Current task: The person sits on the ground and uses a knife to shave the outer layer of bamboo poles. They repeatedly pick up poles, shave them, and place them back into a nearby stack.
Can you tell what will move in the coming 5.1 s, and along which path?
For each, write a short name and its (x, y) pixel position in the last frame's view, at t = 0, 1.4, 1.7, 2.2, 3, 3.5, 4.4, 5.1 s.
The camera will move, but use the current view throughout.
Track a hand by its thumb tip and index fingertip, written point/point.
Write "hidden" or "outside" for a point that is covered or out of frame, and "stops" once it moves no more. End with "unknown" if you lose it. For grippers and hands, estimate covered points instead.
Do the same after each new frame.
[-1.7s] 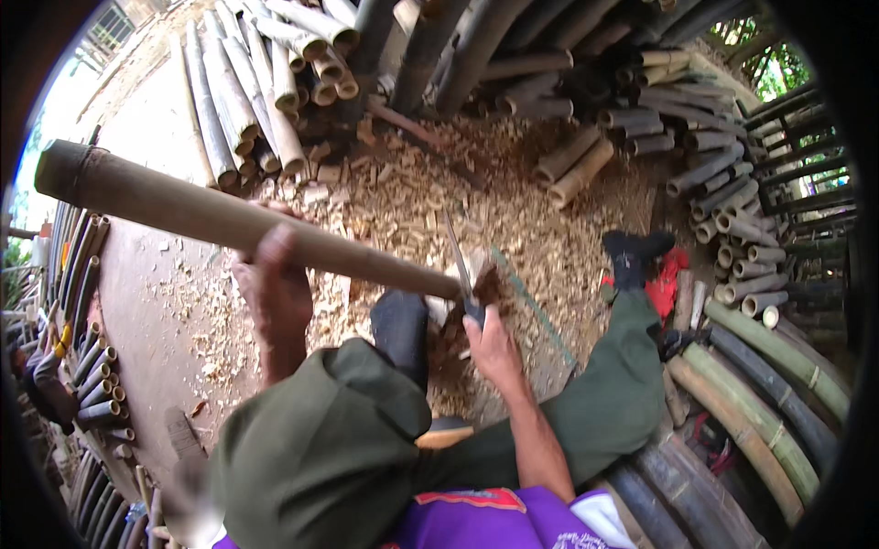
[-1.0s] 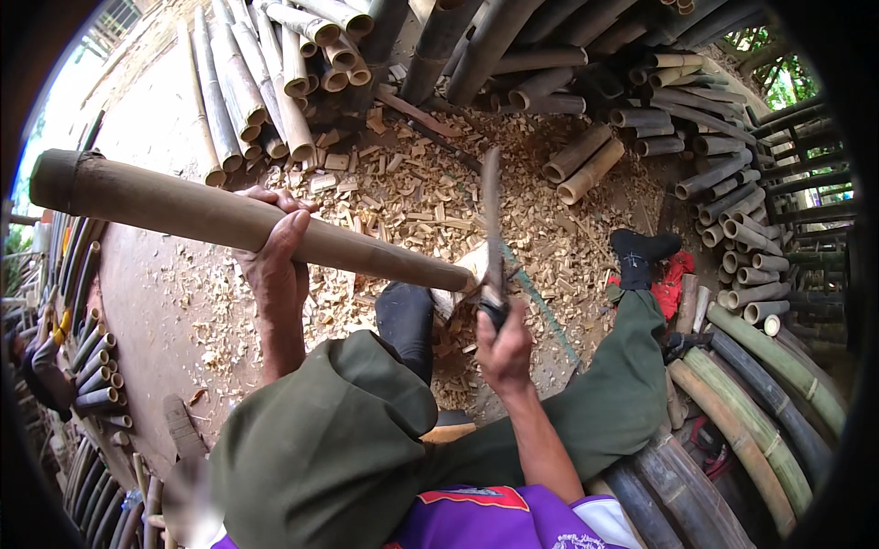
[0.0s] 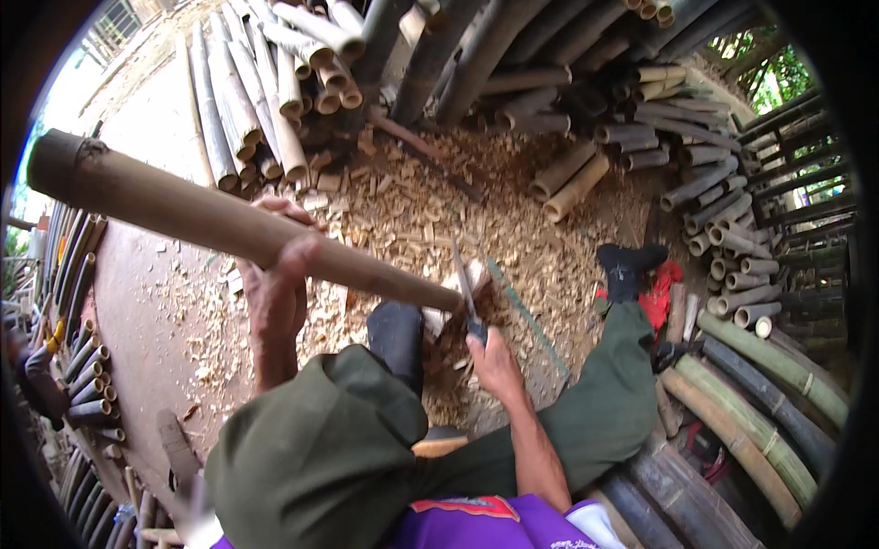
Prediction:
tan bamboo pole with a dark end: (261, 236) (264, 242) (264, 243) (267, 251) (266, 251) (272, 253) (264, 254) (268, 238)
large knife with a black handle: (466, 288) (459, 278) (483, 259) (469, 295) (483, 235) (470, 268) (456, 251) (457, 278)
left hand: (313, 244)/(282, 205) (299, 229)/(268, 207) (304, 232)/(272, 204) (317, 256)/(283, 210) (303, 252)/(271, 213) (317, 260)/(283, 216) (246, 212)/(226, 214) (269, 198)/(237, 199)

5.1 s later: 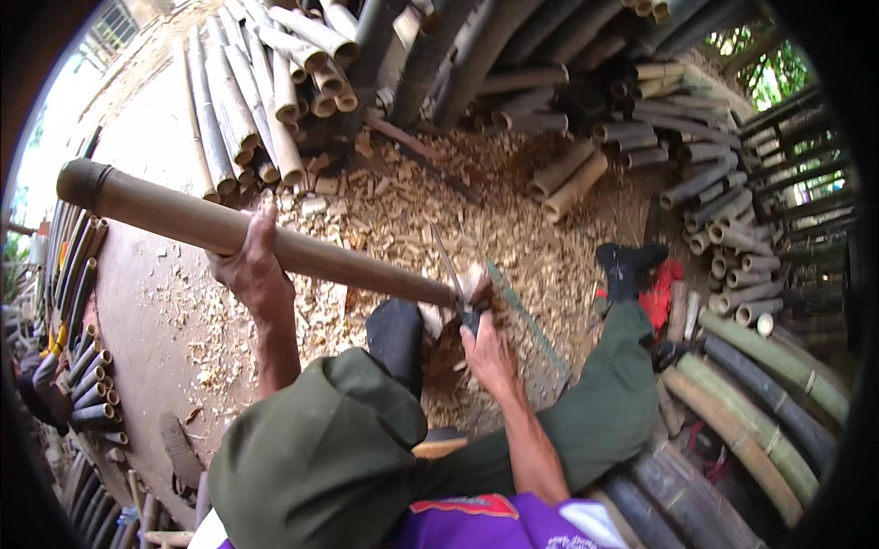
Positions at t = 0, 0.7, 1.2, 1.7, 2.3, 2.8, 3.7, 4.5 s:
large knife with a black handle: (455, 281) (493, 263) (459, 285) (463, 287) (462, 259) (473, 242) (477, 249) (462, 265)
left hand: (265, 205)/(234, 206) (267, 223)/(240, 205) (266, 235)/(246, 201) (255, 208)/(228, 210) (257, 227)/(233, 205) (244, 219)/(225, 219) (263, 234)/(242, 203) (256, 221)/(228, 212)

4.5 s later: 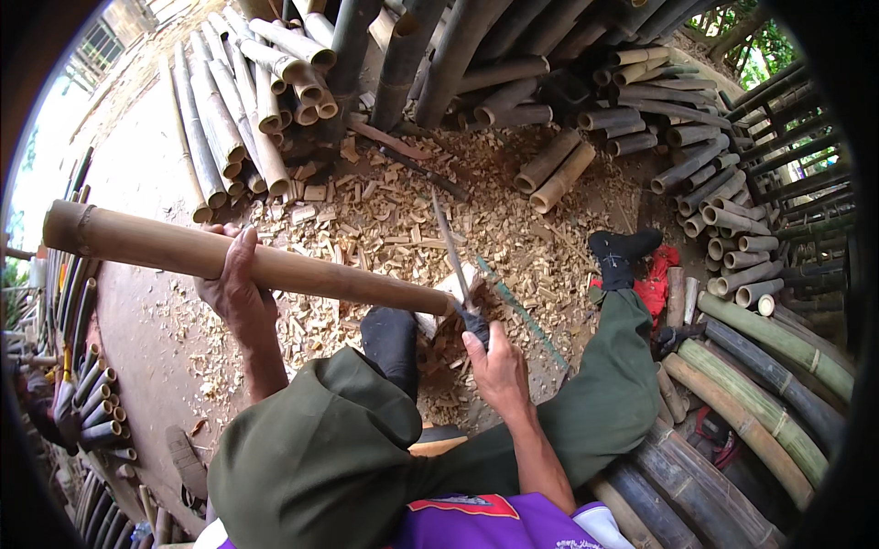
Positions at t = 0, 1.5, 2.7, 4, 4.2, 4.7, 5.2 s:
tan bamboo pole with a dark end: (258, 265) (322, 143) (378, 155) stops
large knife with a black handle: (456, 268) (468, 297) (471, 295) (483, 330) stops
gray-brown bamboo pole with a node: (238, 117) (238, 117) (238, 117) (238, 117) (238, 117) (238, 117) (201, 120)
small thin dark knife: hidden hidden hidden (547, 293) (543, 351) (532, 350) (532, 350)
left hand: (247, 233)/(220, 225) (433, 293)/(410, 226) (360, 245)/(355, 228) (425, 312)/(417, 307) (379, 277)/(382, 273) (263, 160)/(267, 175) (205, 176)/(232, 159)
right hand: (469, 337)/(484, 337) (472, 344)/(494, 326) (473, 351)/(488, 334) (536, 337)/(551, 299) (527, 390)/(548, 366) (489, 367)/(502, 351) (481, 370)/(497, 351)

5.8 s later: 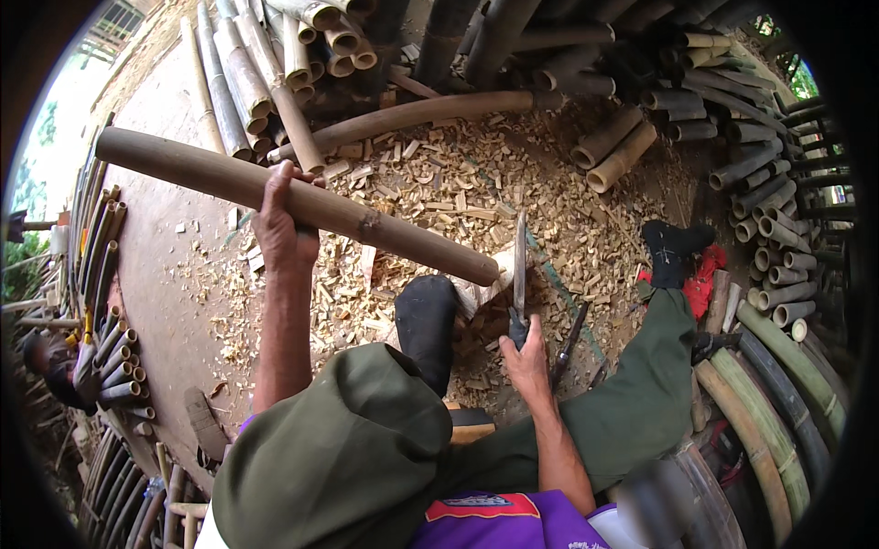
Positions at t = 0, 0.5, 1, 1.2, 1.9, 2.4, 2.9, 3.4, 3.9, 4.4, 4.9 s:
large knife with a black handle: (521, 279) (509, 254) (499, 270) (515, 248) (497, 260) (505, 254) (527, 276) (504, 285) (504, 275) (500, 258) (512, 246)
gray-brown bamboo pole with a node: (302, 203) (311, 215) (312, 205) (308, 207) (307, 205) (308, 203) (305, 195) (298, 203) (296, 207) (297, 222) (294, 215)
left hand: (282, 164)/(282, 164) (296, 177)/(279, 179) (308, 175)/(291, 166) (309, 178)/(292, 169) (304, 176)/(284, 166) (302, 172)/(284, 162) (314, 180)/(296, 152) (296, 176)/(276, 165) (301, 188)/(283, 161) (273, 190)/(262, 183) (287, 191)/(266, 176)
right hand: (504, 337)/(528, 316) (502, 316)/(521, 299) (497, 312)/(514, 307) (507, 316)/(526, 307) (502, 323)/(519, 317) (501, 322)/(521, 315) (507, 322)/(526, 316) (505, 316)/(523, 311) (507, 315)/(523, 312) (502, 320)/(520, 319) (506, 311)/(524, 307)

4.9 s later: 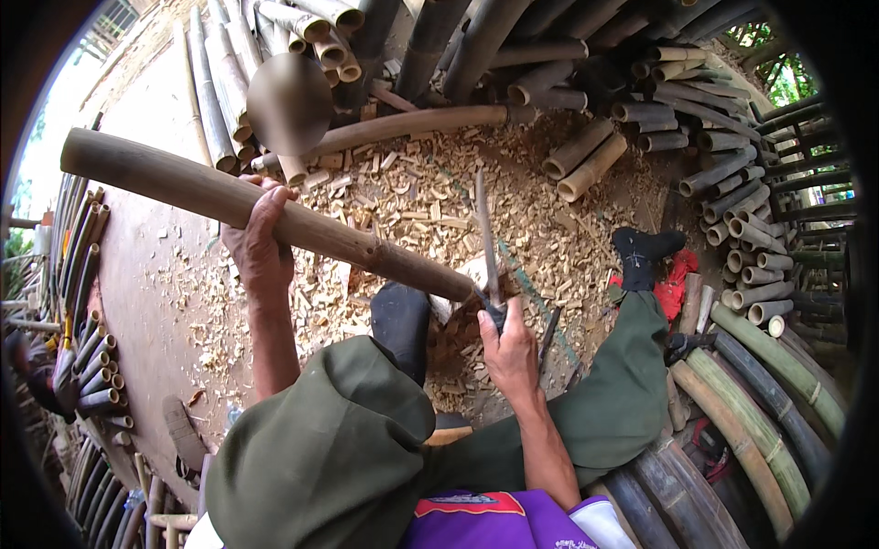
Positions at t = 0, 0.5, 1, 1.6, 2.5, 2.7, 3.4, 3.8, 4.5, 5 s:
large knife with a black handle: (489, 254) (491, 239) (513, 269) (479, 271) (481, 260) (504, 233) (482, 276) (484, 286) (516, 292) (507, 274)
gray-brown bamboo pole with a node: (279, 218) (273, 221) (275, 216) (277, 219) (273, 217) (271, 225) (278, 215) (319, 265) (381, 152) (259, 183)
left hand: (277, 191)/(257, 176) (271, 183)/(247, 187) (279, 183)/(252, 184) (272, 192)/(253, 180) (251, 190)/(242, 181) (259, 194)/(241, 186) (269, 214)/(255, 183) (302, 272)/(295, 274) (331, 200)/(328, 166) (219, 166)/(233, 141)
right hand: (483, 315)/(501, 311) (480, 313)/(500, 310) (484, 317)/(504, 310) (482, 319)/(501, 315) (481, 314)/(500, 311) (494, 307)/(513, 299) (482, 323)/(492, 323) (478, 320)/(482, 318) (499, 316)/(496, 319) (484, 324)/(494, 324)

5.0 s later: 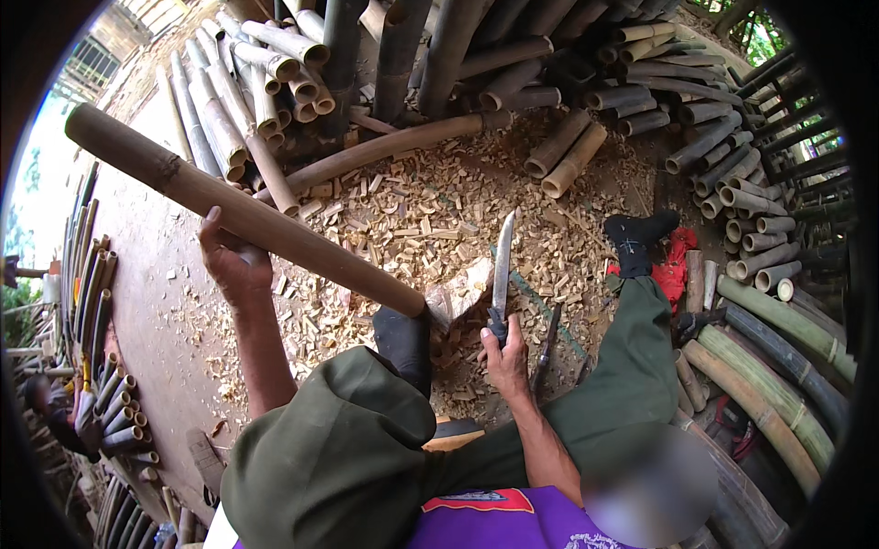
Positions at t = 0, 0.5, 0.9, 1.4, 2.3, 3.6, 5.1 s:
large knife with a black handle: (501, 279) (491, 283) (483, 266) (478, 296) (478, 297) (473, 286) (478, 271)
gray-brown bamboo pole with a node: (254, 222) (294, 239) (291, 257) (286, 248) (278, 247) (267, 245) (274, 272)
left hand: (216, 211)/(225, 187) (263, 218)/(267, 209) (272, 228)/(261, 226) (286, 221)/(271, 212) (289, 236)/(272, 213) (292, 240)/(268, 209) (266, 246)/(246, 243)

